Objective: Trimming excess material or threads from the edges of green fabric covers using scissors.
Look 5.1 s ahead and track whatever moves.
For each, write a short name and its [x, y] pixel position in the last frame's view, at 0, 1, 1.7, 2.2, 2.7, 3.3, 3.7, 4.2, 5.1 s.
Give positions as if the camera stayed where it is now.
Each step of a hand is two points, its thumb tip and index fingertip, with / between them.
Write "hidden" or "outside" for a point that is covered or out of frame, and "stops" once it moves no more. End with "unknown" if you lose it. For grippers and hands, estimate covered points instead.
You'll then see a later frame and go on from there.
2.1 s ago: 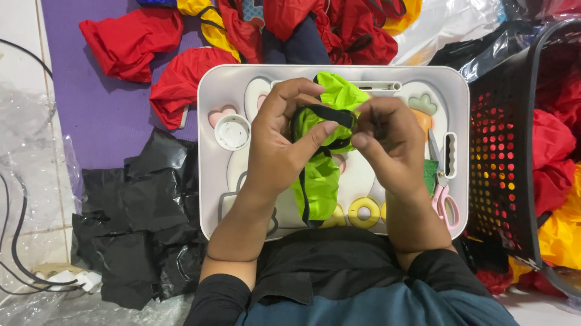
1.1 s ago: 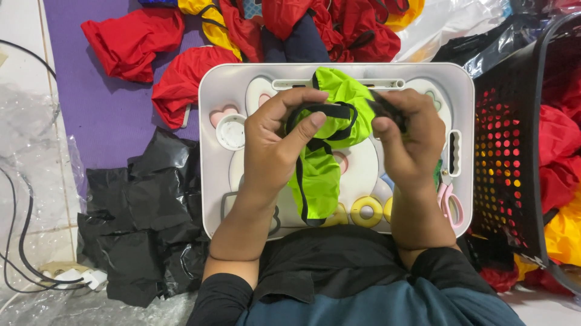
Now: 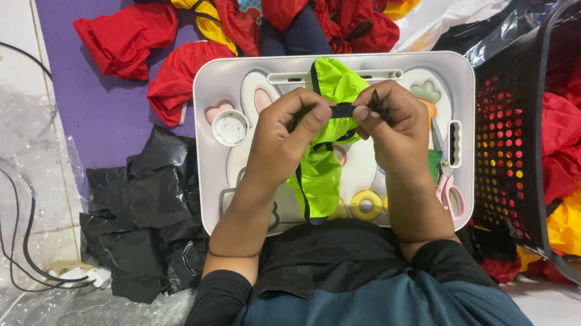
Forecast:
neon green fabric cover with black trim: [327, 138] [327, 132] [324, 139] [323, 147] [324, 146] [328, 148] [320, 141] [319, 138] [317, 130]
black thread snips: [381, 109] [355, 119] [393, 113] [387, 140] [393, 129] [387, 126] [379, 92] [348, 109] [371, 106]
left hand: [323, 106]/[335, 112] [319, 101]/[325, 98] [315, 114]/[329, 115] [317, 116]/[329, 129] [319, 115]/[334, 123] [332, 131]/[330, 116] [318, 110]/[310, 99] [318, 113]/[308, 101] [299, 99]/[309, 92]
right hand: [356, 111]/[358, 107] [345, 117]/[353, 96] [372, 120]/[384, 94] [348, 131]/[346, 124] [356, 120]/[352, 118] [354, 114]/[355, 105] [376, 107]/[378, 73] [347, 117]/[347, 87] [360, 115]/[371, 79]

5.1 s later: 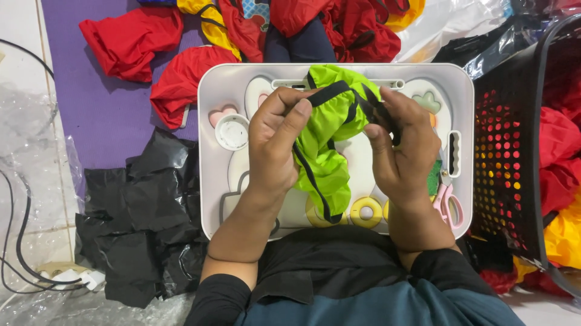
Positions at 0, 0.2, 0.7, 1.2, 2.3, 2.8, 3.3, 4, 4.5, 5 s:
neon green fabric cover with black trim: [325, 136] [331, 134] [333, 135] [335, 133] [334, 137] [333, 146] [332, 144] [337, 137] [327, 138] [313, 135]
black thread snips: [378, 114] [369, 118] [352, 121] [355, 117] [388, 111] [358, 125] [388, 122] [380, 148] [363, 107] [332, 110]
left hand: [308, 105]/[318, 99] [312, 106]/[323, 103] [320, 110]/[335, 101] [320, 112]/[338, 99] [299, 108]/[318, 113] [324, 125]/[310, 113] [328, 123]/[332, 119] [343, 125]/[330, 108] [328, 126]/[322, 100] [303, 113]/[290, 94]
right hand: [368, 122]/[379, 88] [358, 123]/[369, 95] [352, 128]/[362, 101] [358, 125]/[364, 105] [385, 117]/[387, 92] [349, 130]/[356, 107] [369, 125]/[374, 98] [362, 98]/[365, 117] [347, 110]/[354, 89] [328, 119]/[334, 94]

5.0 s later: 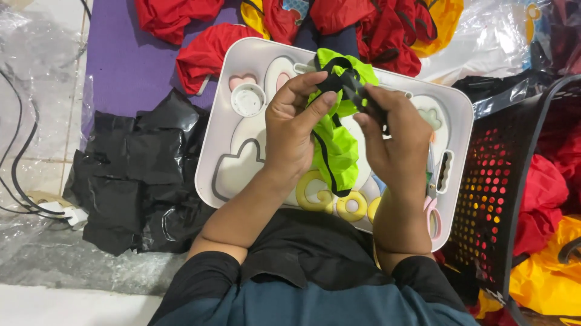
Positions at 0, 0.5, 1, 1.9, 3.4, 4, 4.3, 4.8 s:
neon green fabric cover with black trim: [338, 120] [336, 121] [336, 122] [345, 119] [330, 140] stops
black thread snips: [363, 100] [357, 103] [361, 101] [395, 92] [378, 115] [366, 110] [364, 115] [359, 117]
left hand: [334, 97]/[325, 75] [335, 98]/[325, 77] [336, 99]/[327, 78] [338, 96]/[336, 74] [340, 103]/[333, 91] [342, 109]/[337, 98] [343, 112]/[341, 101] [342, 116]/[342, 106]
right hand: [357, 108]/[369, 84] [351, 108]/[361, 87] [357, 104]/[366, 84] [389, 102]/[392, 80] [366, 120]/[376, 98] [364, 114]/[368, 97] [361, 116]/[366, 100] [360, 119]/[366, 99]

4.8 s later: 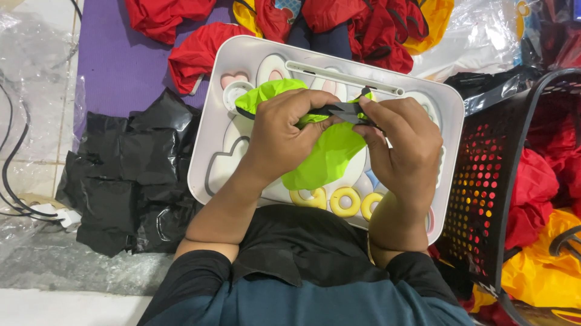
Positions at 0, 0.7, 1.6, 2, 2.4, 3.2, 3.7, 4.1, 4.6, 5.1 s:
neon green fabric cover with black trim: [325, 138] [325, 136] [314, 119] [331, 119] [322, 128] [328, 120] [314, 140] [319, 131] [322, 119] [325, 106]
black thread snips: [354, 114] [385, 106] [381, 133] [379, 121] [376, 119] [396, 116] [368, 145] [381, 109] [392, 108] [417, 90]
left hand: [337, 114]/[337, 103] [334, 112]/[337, 103] [347, 128]/[338, 86] [315, 107]/[333, 83] [320, 115]/[329, 102] [326, 126]/[336, 106] [313, 96]/[303, 91] [311, 121]/[286, 111] [289, 103]/[300, 80] [279, 87]/[296, 80]
right hand: [355, 117]/[361, 96] [375, 113]/[383, 97] [353, 118]/[343, 105] [346, 104]/[354, 96] [339, 106]/[349, 101] [378, 95]/[379, 92] [332, 127]/[346, 119] [361, 106]/[362, 87] [388, 101]/[392, 86] [408, 79]/[407, 63]

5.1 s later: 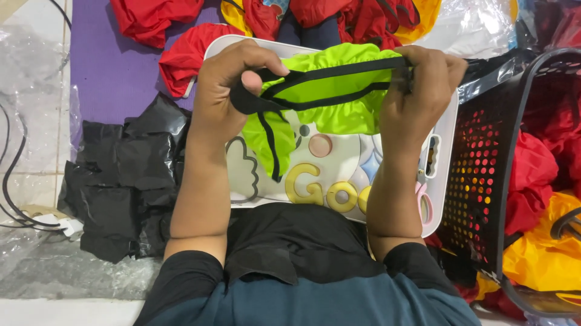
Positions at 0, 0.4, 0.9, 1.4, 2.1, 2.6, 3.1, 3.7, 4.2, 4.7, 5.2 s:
neon green fabric cover with black trim: [313, 100] [324, 106] [332, 113] [330, 136] [321, 147] [314, 133] [311, 129] [314, 128] [313, 128] [309, 125] [309, 140]
black thread snips: [407, 80] [401, 92] [409, 101] [455, 80] [368, 93] [405, 83] [371, 99] [343, 95] [345, 93] [376, 87] [381, 109]
left hand: [261, 82]/[281, 75] [268, 110]/[287, 89] [318, 91]/[320, 84] [298, 119]/[303, 113] [321, 131]/[323, 120] [316, 114]/[316, 87] [316, 107]/[311, 80] [315, 111]/[314, 84] [313, 111]/[317, 89] [324, 124]/[318, 111] [310, 129]/[318, 122]
right hand: [397, 69]/[394, 52] [391, 82]/[384, 51] [386, 82]/[382, 74] [415, 81]/[414, 80] [346, 85]/[340, 83] [381, 62]/[388, 47] [350, 110]/[366, 64] [341, 106]/[354, 87] [344, 104]/[354, 89] [376, 96]/[386, 78] [343, 114]/[346, 104]

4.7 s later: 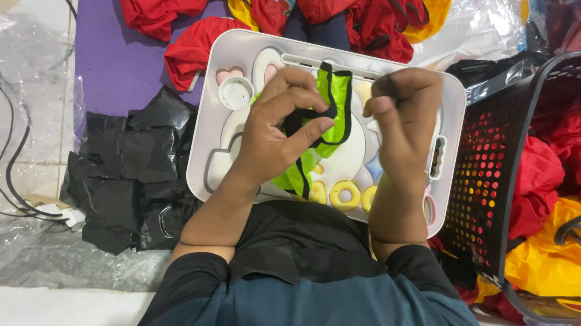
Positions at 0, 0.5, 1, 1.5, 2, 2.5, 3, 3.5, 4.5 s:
neon green fabric cover with black trim: [315, 129] [314, 143] [317, 140] [312, 138] [309, 137] [307, 137] [304, 136] [300, 137] [312, 136]
black thread snips: [383, 91] [387, 112] [381, 95] [368, 114] [348, 115] [347, 113] [331, 115] [376, 101] [357, 103]
left hand: [330, 127]/[324, 114] [315, 132]/[324, 125] [319, 126]/[329, 111] [320, 110]/[324, 107] [315, 110]/[313, 86] [308, 106]/[304, 81] [306, 104]/[298, 73] [300, 102]/[301, 83] [307, 113]/[308, 105]
right hand: [383, 100]/[394, 81] [349, 117]/[352, 106] [356, 99]/[368, 74] [362, 128]/[379, 102] [350, 129]/[357, 108] [349, 127]/[357, 104] [339, 126]/[343, 109] [365, 112]/[379, 92] [344, 116]/[353, 90]

